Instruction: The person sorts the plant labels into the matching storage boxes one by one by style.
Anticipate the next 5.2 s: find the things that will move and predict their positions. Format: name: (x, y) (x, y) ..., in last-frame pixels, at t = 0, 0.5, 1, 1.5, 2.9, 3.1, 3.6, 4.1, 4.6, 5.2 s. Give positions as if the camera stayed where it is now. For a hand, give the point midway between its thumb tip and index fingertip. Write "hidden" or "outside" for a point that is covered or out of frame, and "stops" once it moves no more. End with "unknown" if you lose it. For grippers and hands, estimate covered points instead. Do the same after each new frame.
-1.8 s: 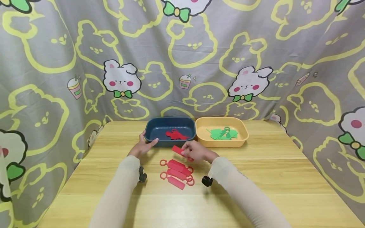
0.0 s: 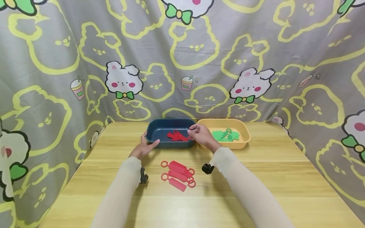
red plastic plant label: (176, 167) (176, 167) (175, 166) (175, 167) (177, 136) (177, 134) (178, 136) hidden hidden hidden
right hand: (189, 131) (184, 148) (177, 171) (180, 168) (183, 139) (184, 137) (185, 139) (184, 159) (184, 172) (185, 165)

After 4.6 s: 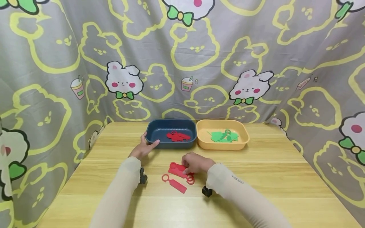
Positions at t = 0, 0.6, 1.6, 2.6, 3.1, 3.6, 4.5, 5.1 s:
red plastic plant label: (182, 168) (183, 163) (184, 144) (179, 136) hidden hidden hidden hidden
red plastic plant label: (179, 174) (179, 174) (179, 174) (179, 174) (181, 168) (182, 164) (181, 164) (178, 157)
right hand: (183, 172) (185, 166) (184, 146) (185, 142) (182, 171) (184, 172) (184, 168) (180, 159)

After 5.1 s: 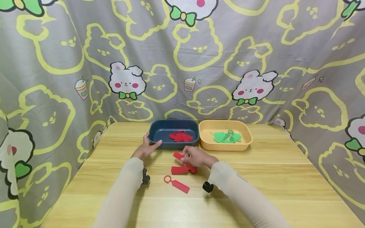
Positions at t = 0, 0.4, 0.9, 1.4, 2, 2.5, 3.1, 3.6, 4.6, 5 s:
red plastic plant label: (180, 157) (182, 152) (185, 145) (187, 138) (183, 135) hidden hidden hidden hidden hidden
red plastic plant label: (181, 170) (181, 170) (181, 170) (181, 170) (181, 170) (182, 172) (181, 163) (182, 154) (186, 130) (189, 135)
right hand: (183, 160) (184, 155) (186, 148) (188, 138) (185, 155) (185, 175) (184, 164) (185, 154) (187, 131) (186, 147)

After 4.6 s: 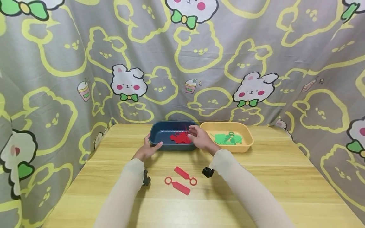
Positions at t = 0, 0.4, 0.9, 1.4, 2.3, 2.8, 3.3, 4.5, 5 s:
red plastic plant label: (184, 174) (184, 174) (183, 173) (180, 174) (181, 155) (182, 144) (182, 138) (182, 139) hidden
red plastic plant label: (180, 187) (180, 187) (180, 187) (180, 187) (180, 187) (180, 187) (180, 187) (177, 180) (176, 163)
right hand: (188, 132) (187, 148) (183, 175) (183, 176) (183, 156) (184, 146) (186, 141) (181, 182) (177, 165)

